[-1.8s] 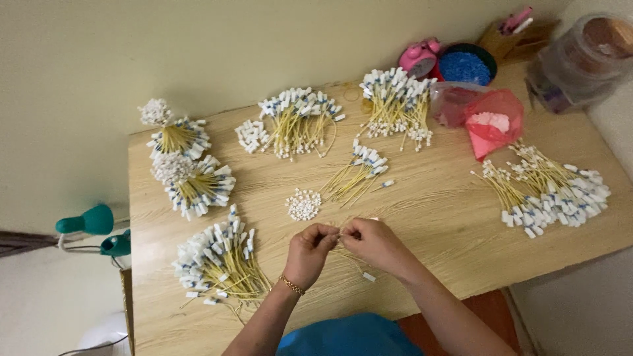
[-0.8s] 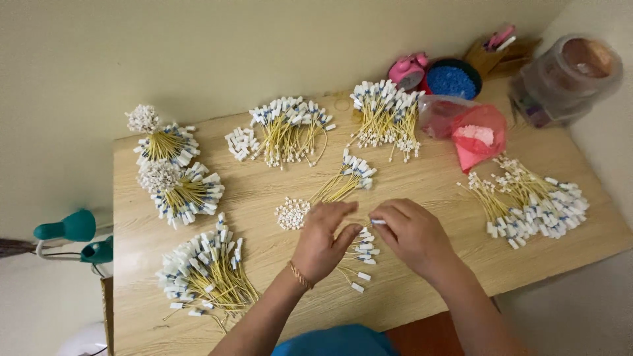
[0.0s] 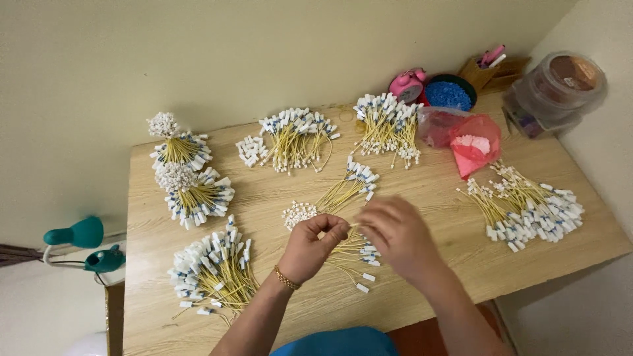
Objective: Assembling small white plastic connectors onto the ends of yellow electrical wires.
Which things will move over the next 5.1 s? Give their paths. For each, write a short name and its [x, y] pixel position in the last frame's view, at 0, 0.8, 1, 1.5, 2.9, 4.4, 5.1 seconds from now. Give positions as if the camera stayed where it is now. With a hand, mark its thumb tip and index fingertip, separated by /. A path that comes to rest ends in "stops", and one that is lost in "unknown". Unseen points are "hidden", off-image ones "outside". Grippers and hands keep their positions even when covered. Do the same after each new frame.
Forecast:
yellow wire with white and blue end: [356, 224] [352, 231] [351, 231] [345, 237] [354, 238] [355, 243] [357, 244]
small white plastic connector: hidden hidden hidden hidden [284, 227] [338, 241] [340, 242]
left hand: [344, 229]/[348, 227] [336, 228]/[341, 226] [336, 229]/[342, 229] [332, 233]/[339, 237] [288, 229]/[285, 226] [330, 242]/[336, 237] [332, 242]/[338, 237]
right hand: [357, 230]/[357, 221] [352, 234]/[352, 231] [353, 233]/[354, 231] [347, 241]/[349, 236] [345, 243]/[352, 253] [352, 242]/[357, 250] [355, 244]/[358, 249]

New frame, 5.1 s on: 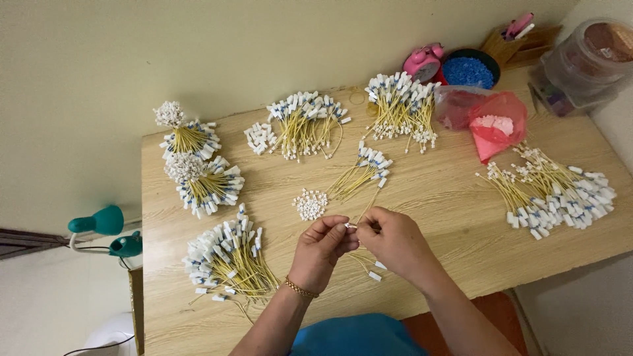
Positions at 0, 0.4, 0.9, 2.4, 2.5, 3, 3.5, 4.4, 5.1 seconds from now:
yellow wire with white and blue end: [375, 197] [375, 197] [375, 197] [374, 202] [376, 205] [372, 209] [373, 206] [354, 216] [353, 217]
small white plastic connector: [347, 225] [346, 225] [347, 227] [327, 234] hidden hidden hidden hidden hidden
left hand: [339, 226]/[345, 220] [338, 226]/[344, 220] [340, 227]/[346, 222] [322, 239]/[322, 231] [326, 233]/[325, 224] [366, 210]/[365, 196] [336, 219]/[338, 222] [334, 217]/[341, 214] [335, 216]/[341, 216]
right hand: [362, 228]/[365, 233] [362, 226]/[364, 233] [360, 226]/[364, 233] [384, 196]/[381, 189] [384, 196]/[387, 192] [375, 214]/[379, 208] [390, 205]/[391, 191] [356, 217]/[358, 220] [352, 219]/[354, 219]

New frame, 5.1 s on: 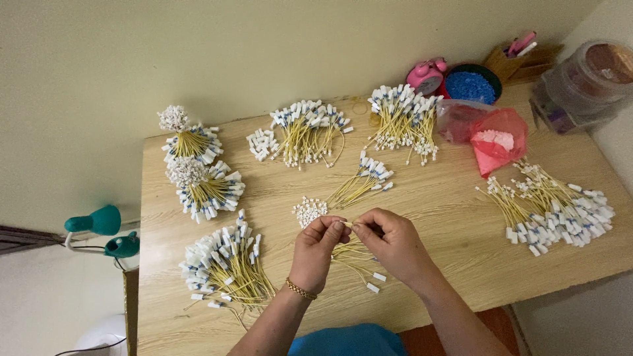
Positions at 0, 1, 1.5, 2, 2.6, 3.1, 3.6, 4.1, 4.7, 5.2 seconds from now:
yellow wire with white and blue end: [358, 226] [354, 252] [362, 245] [369, 236] [360, 238] [359, 240] [358, 239] [346, 239] [359, 232] hidden
yellow wire with white and blue end: hidden hidden hidden hidden hidden hidden hidden hidden [372, 202] [383, 233]
small white plastic connector: hidden hidden hidden [296, 215] [335, 234] [344, 238] [348, 238] [332, 244] hidden hidden
left hand: [340, 224]/[345, 224] [341, 255]/[345, 258] [312, 239]/[317, 237] [295, 216]/[294, 214] [328, 233]/[334, 228] [336, 239]/[343, 234] [342, 240]/[346, 235] [331, 246]/[335, 243] [334, 236]/[332, 225] [374, 238]/[374, 235]
right hand: [357, 228]/[358, 228] [352, 253]/[354, 256] [356, 247]/[358, 254] [359, 240]/[363, 248] [355, 237]/[357, 243] [357, 241]/[361, 245] [354, 238]/[358, 241] [351, 233]/[352, 235] [385, 203]/[388, 205] [392, 240]/[392, 237]

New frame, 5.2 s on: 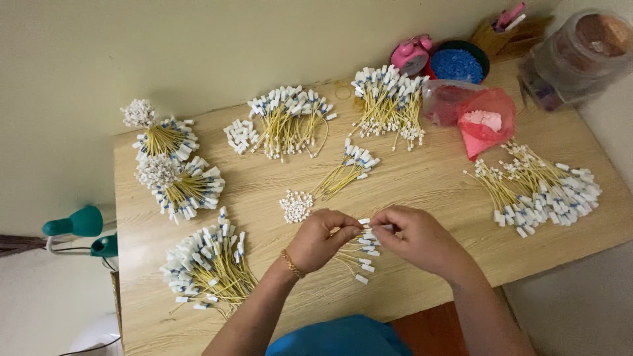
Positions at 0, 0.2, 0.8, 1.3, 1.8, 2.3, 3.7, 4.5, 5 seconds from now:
yellow wire with white and blue end: [366, 226] [361, 228] [337, 225] [338, 230] [341, 230] [345, 230] [340, 234] [348, 231] [340, 228]
left hand: [358, 232]/[357, 229] [331, 238]/[333, 238] [312, 224]/[326, 224] [323, 230]/[327, 228] [322, 229]/[328, 226] [314, 226]/[327, 228] [330, 236]/[336, 237] [287, 224]/[280, 221] [290, 228]/[291, 223]
right hand: [374, 233]/[375, 229] [396, 225]/[391, 222] [339, 228]/[342, 226] [338, 235]/[339, 230] [340, 233]/[343, 232] [341, 233]/[344, 230] [339, 236]/[340, 236] [337, 234]/[343, 238] [333, 231]/[335, 236]

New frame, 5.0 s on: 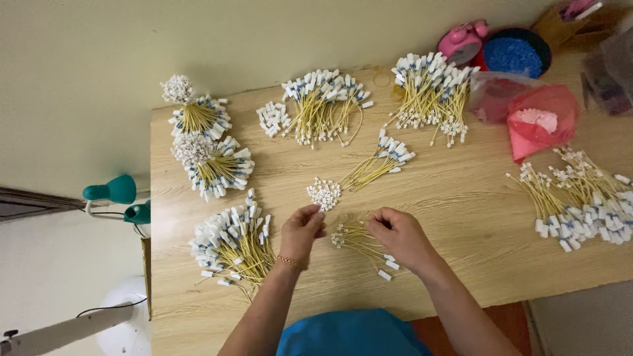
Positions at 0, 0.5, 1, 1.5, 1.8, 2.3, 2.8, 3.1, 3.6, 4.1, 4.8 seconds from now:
yellow wire with white and blue end: [376, 222] [380, 237] [378, 241] [376, 239] [377, 239] [381, 241] stops
small white plastic connector: [321, 210] [356, 229] [363, 234] stops
left hand: [322, 215]/[322, 211] [347, 231]/[351, 225] [353, 234]/[360, 229] [355, 235]/[363, 236] [357, 237]/[364, 235] [353, 232]/[361, 229] [352, 230]/[362, 229] [353, 231]/[362, 228] stops
right hand: [368, 224]/[369, 230] [374, 236]/[375, 240] [376, 240]/[377, 242] [373, 236]/[373, 239] [375, 239]/[375, 241] [376, 239]/[377, 240] [377, 241]/[379, 241] [377, 243]/[381, 242] [376, 246]/[382, 242] [378, 241]/[381, 241] [378, 241]/[383, 241]

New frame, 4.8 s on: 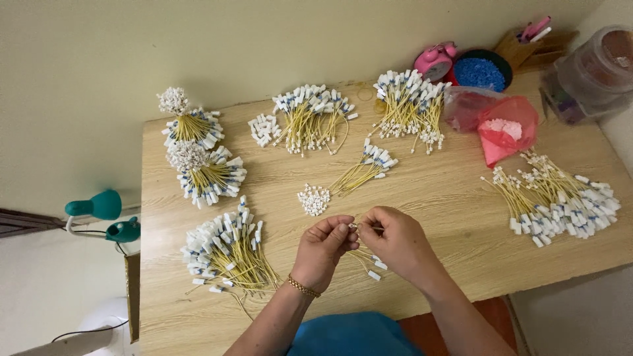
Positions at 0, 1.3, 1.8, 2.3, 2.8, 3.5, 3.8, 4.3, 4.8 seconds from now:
yellow wire with white and blue end: hidden hidden hidden [354, 174] [353, 178] [364, 213] [351, 217] [354, 221] [356, 225]
small white plastic connector: [352, 225] [353, 229] [340, 239] [327, 239] hidden hidden hidden hidden hidden
left hand: [342, 225]/[350, 220] [347, 228]/[352, 226] [336, 239]/[341, 237] [329, 242]/[331, 235] [343, 186]/[334, 164] [342, 217]/[345, 218] [343, 223]/[346, 221] [342, 225]/[346, 220] [340, 227]/[344, 230]
right hand: [363, 228]/[367, 229] [359, 229]/[364, 234] [348, 236]/[353, 239] [363, 166]/[364, 160] [368, 174]/[369, 163] [377, 217]/[379, 197] [355, 221]/[356, 216] [358, 225]/[355, 225] [354, 228]/[354, 226]

